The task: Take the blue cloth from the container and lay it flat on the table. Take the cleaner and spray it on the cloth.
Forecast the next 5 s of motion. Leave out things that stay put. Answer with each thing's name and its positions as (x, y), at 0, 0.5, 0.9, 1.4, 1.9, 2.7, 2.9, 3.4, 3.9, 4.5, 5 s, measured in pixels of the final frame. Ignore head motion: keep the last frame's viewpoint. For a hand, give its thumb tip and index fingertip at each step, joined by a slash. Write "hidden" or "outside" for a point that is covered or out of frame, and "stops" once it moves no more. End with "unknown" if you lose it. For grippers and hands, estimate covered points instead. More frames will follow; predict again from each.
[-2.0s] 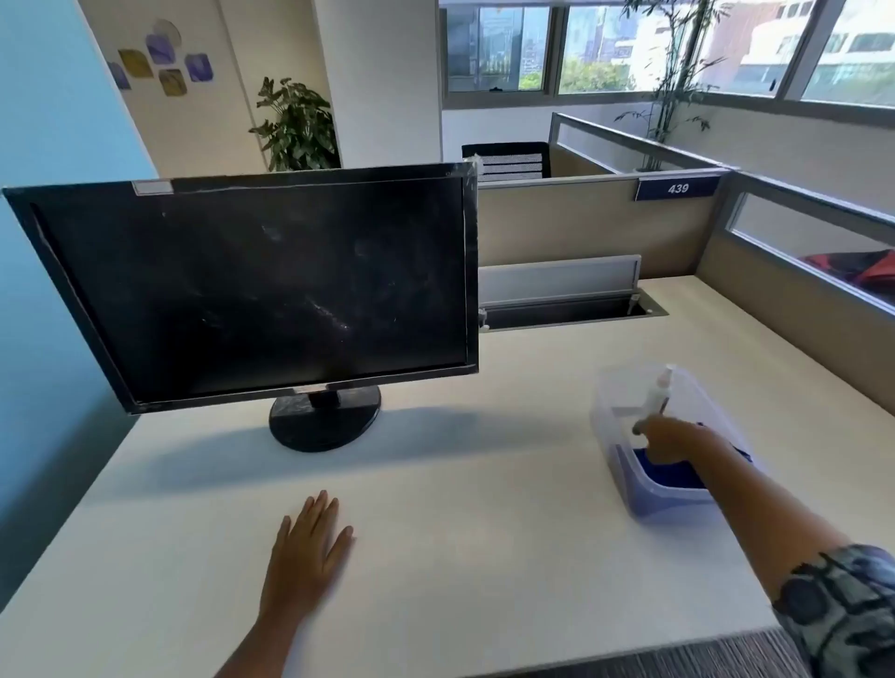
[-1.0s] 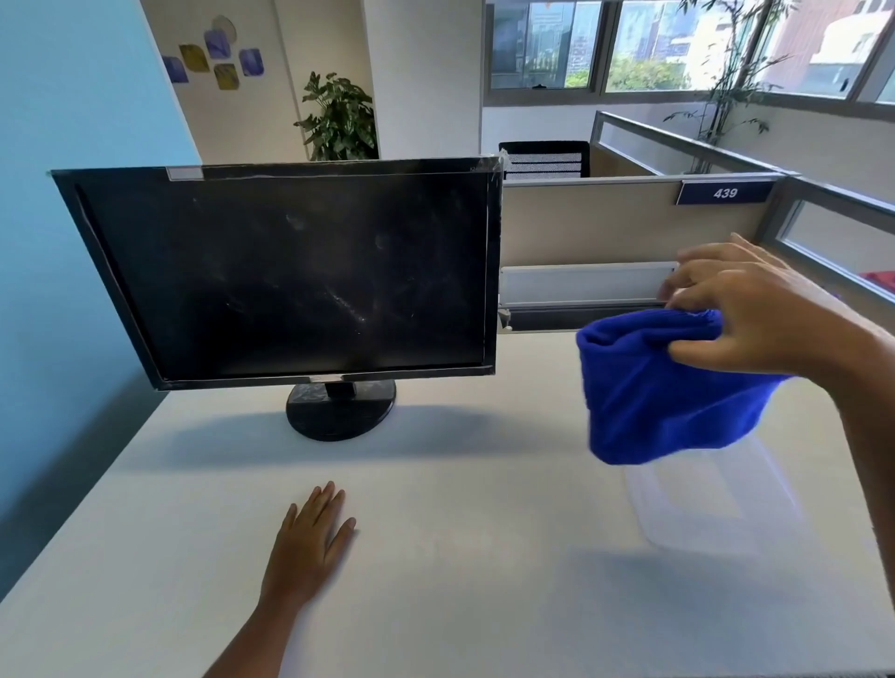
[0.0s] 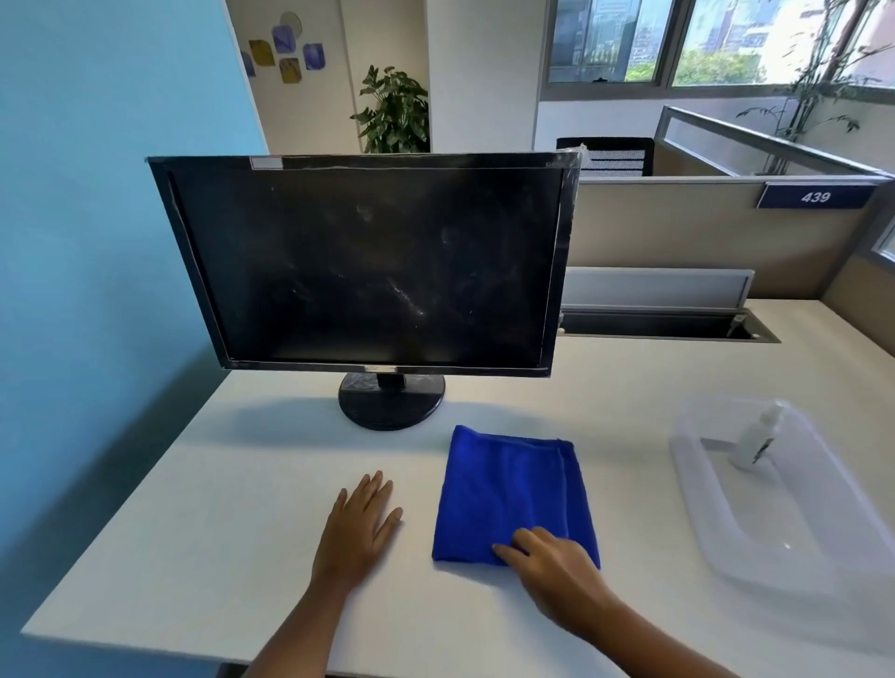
white spray bottle: (757, 438) (757, 438) (757, 438) (752, 456) (659, 477) (476, 520) (476, 519) (472, 513) (478, 516) (475, 514) (526, 504)
small clear bottle cap: (779, 408) (779, 408) (779, 408) hidden hidden (474, 495) (476, 491) (589, 302) (609, 397) (622, 459) (622, 459)
left hand: (396, 512)/(388, 480) (476, 490)/(470, 456) (485, 519)/(477, 480) (485, 524)/(477, 488) (488, 522)/(478, 491) (496, 523)/(481, 488) (494, 525)/(475, 486) (494, 522)/(477, 492) (498, 525)/(475, 490) (497, 524)/(476, 490) (493, 533)/(472, 480)
right hand: (534, 609)/(505, 571) (502, 494)/(505, 461) (534, 490)/(549, 451) (771, 437)/(768, 413) (765, 372)/(755, 349) (465, 500)/(467, 481) (468, 496)/(473, 484) (578, 312)/(570, 300) (612, 459)/(623, 451) (484, 518)/(487, 469) (540, 458)/(516, 458)

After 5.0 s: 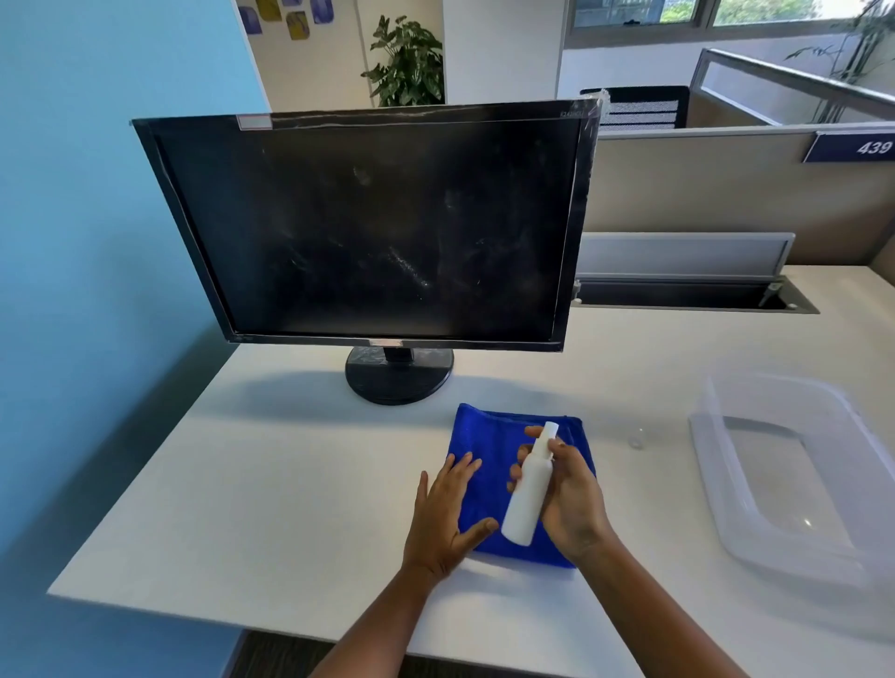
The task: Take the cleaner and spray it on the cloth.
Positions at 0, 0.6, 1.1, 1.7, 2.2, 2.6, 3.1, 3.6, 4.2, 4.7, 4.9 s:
white spray bottle: (530, 488) (513, 502) (514, 495) (513, 506) (506, 510) (501, 508) (505, 508) (505, 519) (496, 489) (497, 478) (496, 481)
left hand: (497, 513)/(478, 457) (489, 498)/(475, 458) (485, 491)/(474, 456) (473, 487)/(483, 475) (458, 483)/(460, 461) (458, 481)/(460, 459) (457, 482)/(460, 461) (457, 482)/(461, 463) (451, 488)/(461, 457) (457, 494)/(458, 458) (457, 494)/(458, 457)
right hand: (548, 439)/(523, 437) (519, 435)/(485, 436) (510, 442)/(493, 450) (515, 452)/(504, 461) (502, 459)/(494, 465) (501, 457)/(488, 464) (490, 458)/(488, 451) (490, 455)/(479, 480) (495, 443)/(491, 454) (492, 416)/(478, 453) (485, 423)/(477, 457)

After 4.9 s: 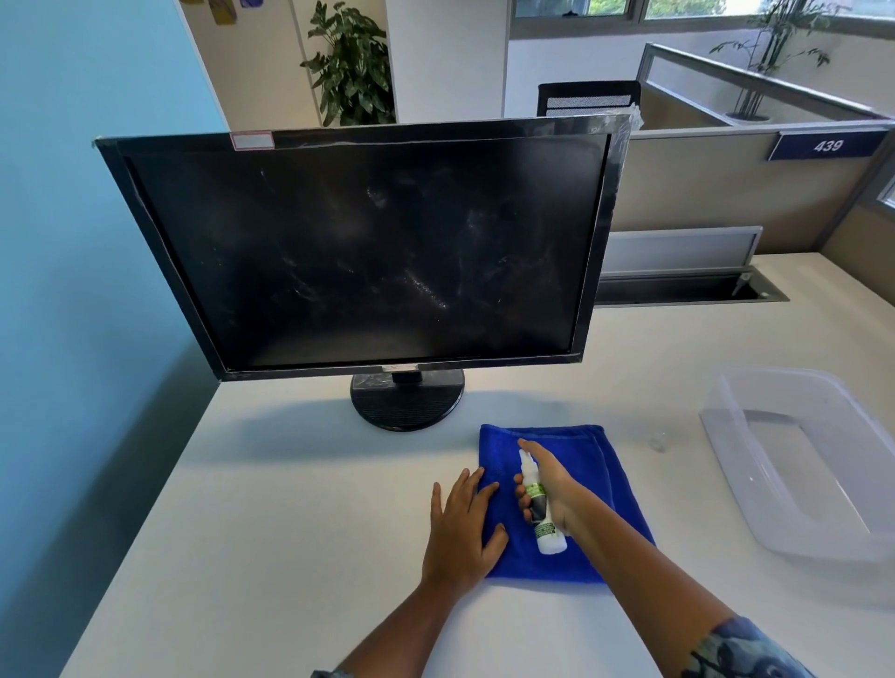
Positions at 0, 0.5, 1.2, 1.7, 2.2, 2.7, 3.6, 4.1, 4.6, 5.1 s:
white spray bottle: (540, 505) (543, 513) (579, 561) (614, 540) (585, 503) (575, 507) (573, 546) (573, 551) (604, 525) (707, 454)
right hand: (518, 445)/(517, 482) (515, 458)/(517, 490) (543, 501)/(555, 545) (579, 470)/(595, 520) (557, 450)/(563, 481) (544, 454)/(551, 487) (537, 485)/(546, 520) (535, 492)/(545, 525) (571, 453)/(586, 491) (679, 464)/(694, 448)

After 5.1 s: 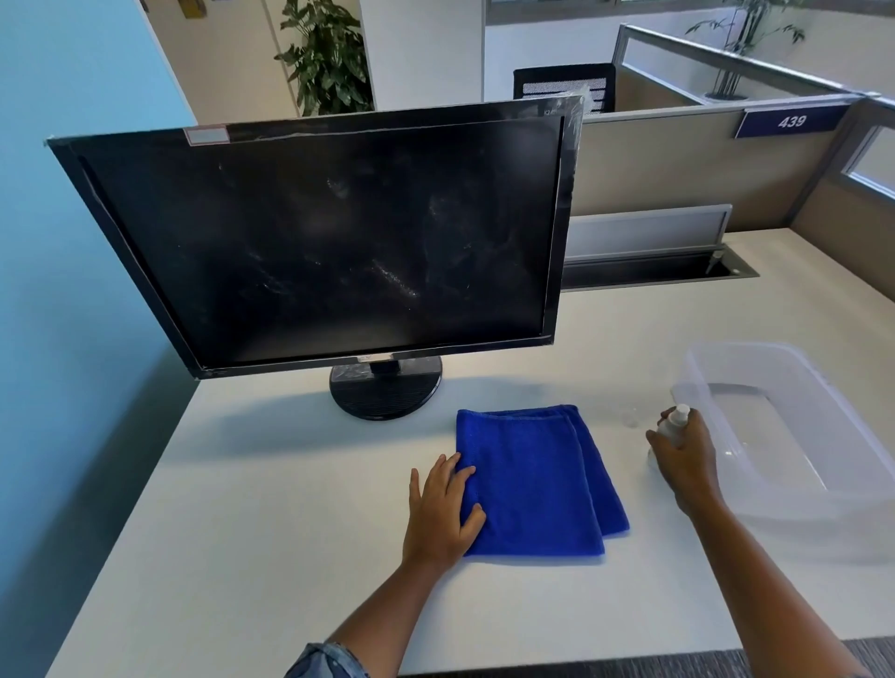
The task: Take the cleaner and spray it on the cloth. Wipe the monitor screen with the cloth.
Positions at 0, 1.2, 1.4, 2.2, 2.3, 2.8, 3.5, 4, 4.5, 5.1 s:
blue cloth: (534, 481) (534, 481) (530, 481) (563, 493) (560, 486) (553, 430) (489, 284) (356, 253) (373, 229) (230, 235)
left hand: (477, 500)/(470, 466) (478, 501)/(469, 467) (476, 501)/(469, 466) (477, 501)/(463, 455) (476, 497)/(463, 453) (391, 411)/(373, 377) (144, 147)/(132, 112) (142, 151)/(146, 129) (125, 139)/(146, 127) (100, 126)/(142, 129)
right hand: (647, 437)/(661, 422) (579, 440)/(590, 412) (552, 473)/(593, 446) (575, 457)/(549, 453) (575, 447)/(553, 440) (579, 387)/(552, 385) (473, 264)/(489, 262) (304, 281)/(338, 231) (296, 209)/(360, 174) (148, 217)/(171, 162)

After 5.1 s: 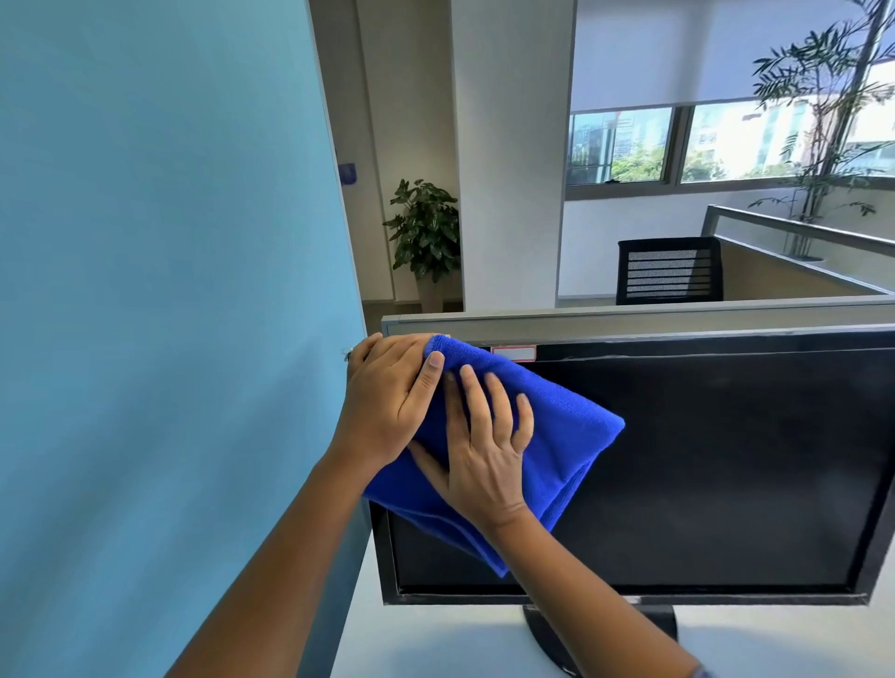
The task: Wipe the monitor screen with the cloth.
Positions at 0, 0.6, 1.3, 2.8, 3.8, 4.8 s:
blue cloth: (492, 447) (483, 550) (493, 549) (474, 543) (602, 607) (665, 466)
left hand: (431, 351)/(444, 343) (447, 365)/(443, 340) (432, 352)/(438, 339) (426, 356)/(435, 336) (439, 361)/(441, 340) (440, 352)/(441, 335)
right hand: (418, 427)/(456, 372) (417, 553)/(417, 487) (435, 562)/(429, 496) (411, 572)/(405, 504) (536, 618)/(559, 556) (581, 428)/(641, 370)

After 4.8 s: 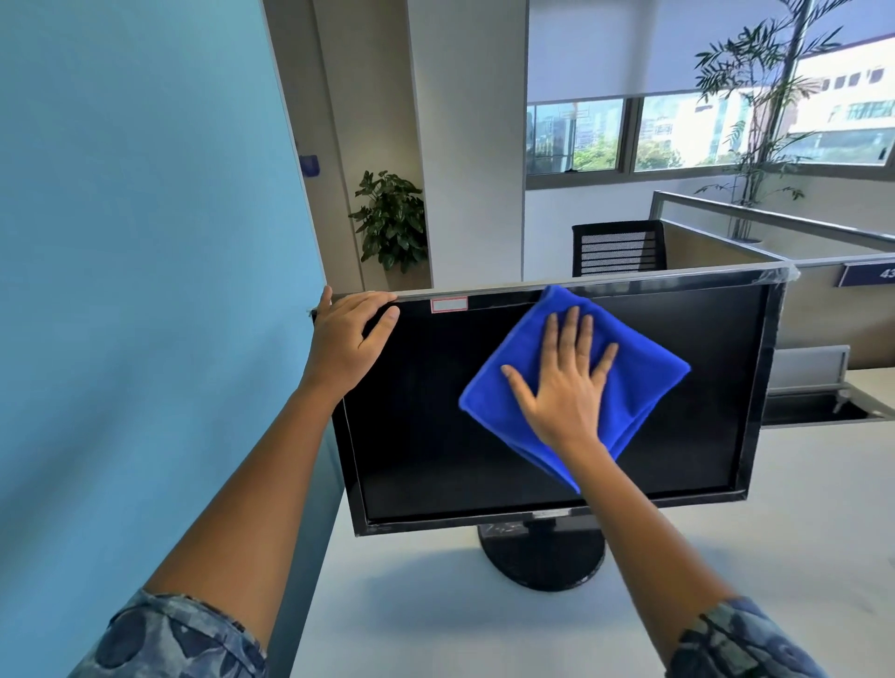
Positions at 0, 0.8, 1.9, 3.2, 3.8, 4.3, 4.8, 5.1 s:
blue cloth: (573, 387) (701, 424) (618, 465) (441, 473) (457, 554) (631, 565) (721, 561) (609, 529)
right hand: (512, 366)/(559, 317) (651, 398)/(712, 369) (545, 459)/(590, 416) (383, 506)/(372, 445) (421, 586)/(410, 549) (587, 540)/(587, 517) (686, 515)/(691, 505) (558, 505)/(566, 472)

